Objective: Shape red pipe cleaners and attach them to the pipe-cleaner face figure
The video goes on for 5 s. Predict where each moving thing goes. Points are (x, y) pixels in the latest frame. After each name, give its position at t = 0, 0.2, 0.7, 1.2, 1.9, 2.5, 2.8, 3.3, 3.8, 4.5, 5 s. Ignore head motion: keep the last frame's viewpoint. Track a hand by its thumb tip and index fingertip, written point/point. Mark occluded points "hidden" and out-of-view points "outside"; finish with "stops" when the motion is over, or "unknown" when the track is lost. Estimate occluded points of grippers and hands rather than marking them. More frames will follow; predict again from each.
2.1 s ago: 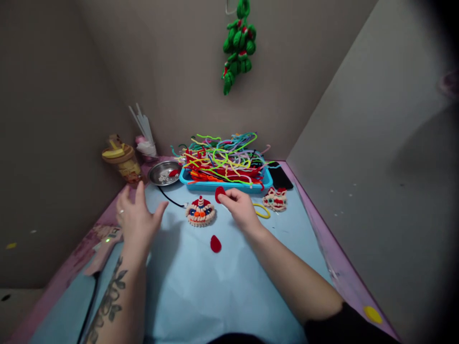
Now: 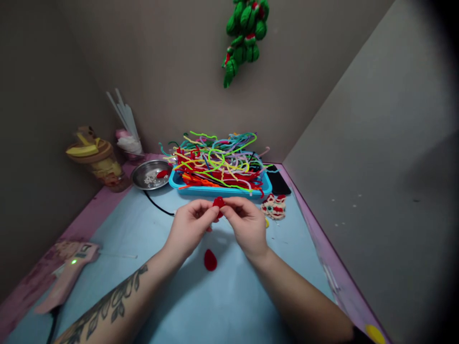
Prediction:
red teardrop pipe-cleaner piece: (219, 205) (218, 206) (217, 207) (215, 210) (216, 212) (214, 209) (213, 206) (213, 207) (231, 196) (243, 187) (236, 194)
small red pipe-cleaner piece: (162, 174) (162, 174) (162, 174) (162, 174) (162, 174) (162, 174) (162, 174) (162, 174) (162, 174) (151, 156) (212, 185)
left hand: (220, 207)/(218, 213) (220, 207)/(218, 214) (218, 208)/(217, 214) (217, 208)/(213, 217) (217, 212)/(214, 220) (216, 210)/(212, 217) (217, 207)/(210, 213) (218, 210)/(214, 217) (159, 175)/(159, 175) (160, 162)/(155, 162) (212, 189)/(208, 184)
right hand: (222, 206)/(222, 202) (221, 207)/(220, 203) (221, 208)/(219, 204) (221, 210)/(219, 205) (222, 210)/(220, 207) (220, 210)/(218, 204) (215, 211)/(216, 202) (215, 210)/(216, 204) (232, 196)/(234, 190) (243, 188)/(245, 182) (236, 195)/(239, 188)

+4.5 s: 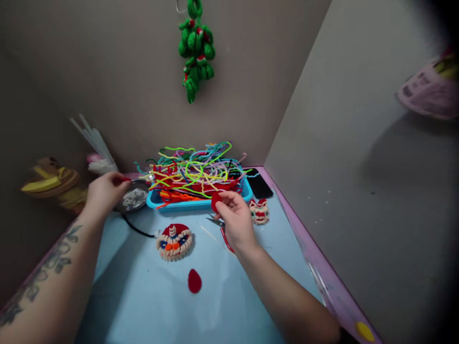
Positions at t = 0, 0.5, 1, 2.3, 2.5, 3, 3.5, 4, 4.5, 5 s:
red teardrop pipe-cleaner piece: (217, 202) (208, 211) (205, 212) (208, 211) (206, 213) (198, 218) (196, 222) (193, 224) (195, 227) (195, 228)
small red pipe-cleaner piece: (125, 180) (176, 210) (188, 212) (125, 206) stops
left hand: (136, 184)/(131, 185) (184, 208)/(181, 204) (195, 217)/(192, 211) (132, 199)/(129, 198) (166, 204)/(168, 202) (197, 219)/(198, 220) (193, 223)/(196, 228) (191, 223)/(194, 228) (193, 225)/(195, 232) (193, 226)/(196, 232)
right hand: (216, 202)/(219, 196) (208, 212)/(212, 204) (206, 212)/(209, 205) (208, 211)/(213, 203) (207, 213)/(210, 205) (199, 221)/(201, 214) (198, 228)/(197, 219) (201, 226)/(197, 218) (205, 224)/(196, 223) (205, 225)/(196, 226)

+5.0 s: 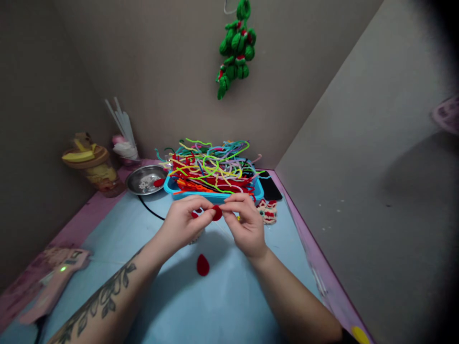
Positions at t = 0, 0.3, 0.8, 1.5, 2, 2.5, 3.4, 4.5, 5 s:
red teardrop pipe-cleaner piece: (217, 212) (216, 213) (216, 208) (212, 227) (214, 214) (215, 214) (213, 215) (230, 203) (224, 246)
left hand: (215, 210)/(216, 216) (215, 211)/(216, 216) (213, 208)/(216, 211) (192, 229)/(208, 229) (214, 210)/(213, 217) (215, 211)/(213, 218) (214, 211)/(211, 219) (206, 199)/(211, 194) (206, 268)/(196, 259)
right hand: (225, 211)/(219, 210) (225, 211)/(218, 210) (231, 210)/(229, 198) (236, 209)/(232, 200) (227, 208)/(219, 205) (227, 207)/(219, 208) (229, 208)/(221, 205) (230, 205)/(230, 205) (222, 250)/(224, 250)

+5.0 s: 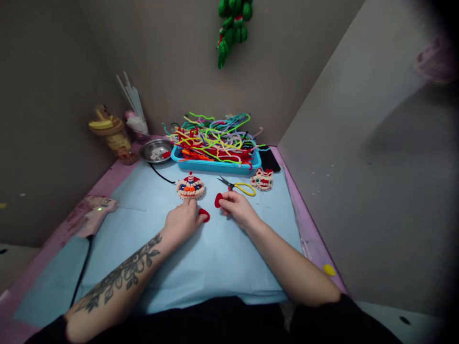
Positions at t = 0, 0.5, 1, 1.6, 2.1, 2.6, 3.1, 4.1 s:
red teardrop pipe-cleaner piece: (219, 200) (225, 197) (222, 199) (222, 200) (222, 199) (222, 197) (223, 194) (226, 191)
red teardrop pipe-cleaner piece: (204, 215) (213, 195) (213, 199) stops
left hand: (204, 216)/(197, 211) (214, 195)/(210, 193) (212, 205)/(212, 191) (213, 207)/(214, 193) (214, 205)/(212, 194) stops
right hand: (217, 202)/(219, 203) (225, 195)/(226, 192) (222, 201)/(225, 196) (222, 201)/(225, 196) (223, 197)/(225, 199) (220, 199)/(222, 198) (223, 197)/(224, 194) (228, 193)/(230, 191)

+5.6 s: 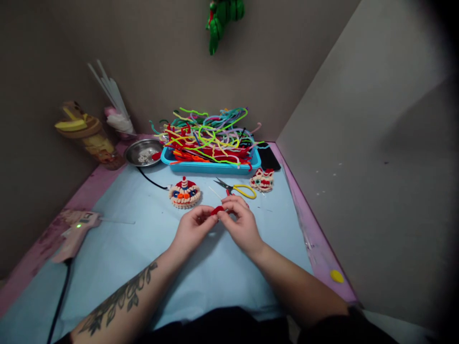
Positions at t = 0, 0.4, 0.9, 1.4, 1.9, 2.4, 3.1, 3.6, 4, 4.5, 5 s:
red teardrop pipe-cleaner piece: (217, 211) (217, 215) (217, 212) (195, 197) (195, 197) (204, 205) (218, 215) (217, 217) (217, 217) (215, 213) (213, 211)
left hand: (221, 217)/(217, 215) (220, 217)/(219, 218) (218, 215)/(216, 217) (198, 199)/(197, 200) (198, 200)/(196, 201) (205, 207)/(204, 209) (214, 217)/(217, 217) (218, 220)/(218, 222) (220, 219)/(217, 222) (215, 216)/(213, 221) (216, 213)/(212, 216)
right hand: (220, 212)/(220, 212) (223, 210)/(222, 212) (238, 205)/(237, 187) (213, 221)/(214, 215) (211, 230)/(216, 215) (232, 204)/(237, 215) (222, 213)/(219, 211) (225, 211)/(223, 216) (223, 211)/(220, 214) (228, 208)/(218, 205) (226, 204)/(226, 210)

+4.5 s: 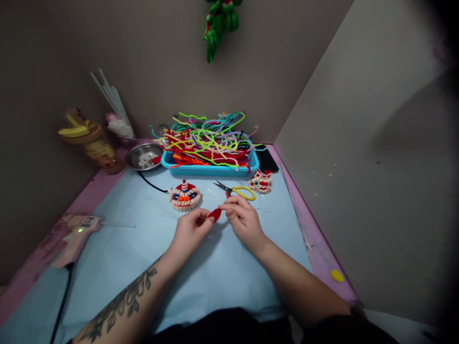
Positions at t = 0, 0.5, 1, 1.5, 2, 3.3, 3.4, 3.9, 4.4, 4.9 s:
red teardrop pipe-cleaner piece: (215, 215) (213, 213) (219, 218) (217, 217) (215, 214) (219, 215) (218, 215) (225, 206) (219, 214) (218, 214)
red teardrop pipe-cleaner piece: (201, 228) (201, 228) hidden hidden hidden hidden hidden (202, 228) (207, 218) (208, 215)
left hand: (215, 218)/(213, 223) (216, 215)/(212, 218) (221, 220)/(220, 221) (218, 220)/(216, 227) (219, 216)/(215, 226) (221, 219)/(217, 229) (221, 219)/(218, 228) (204, 223)/(201, 217) (209, 213)/(209, 212) (208, 219)/(208, 206)
right hand: (228, 210)/(218, 207) (225, 206)/(226, 212) (222, 208)/(222, 215) (222, 209)/(220, 217) (220, 205)/(216, 209) (221, 207)/(221, 216) (220, 207)/(220, 214) (225, 203)/(224, 204) (219, 215)/(215, 203) (220, 216)/(215, 207)

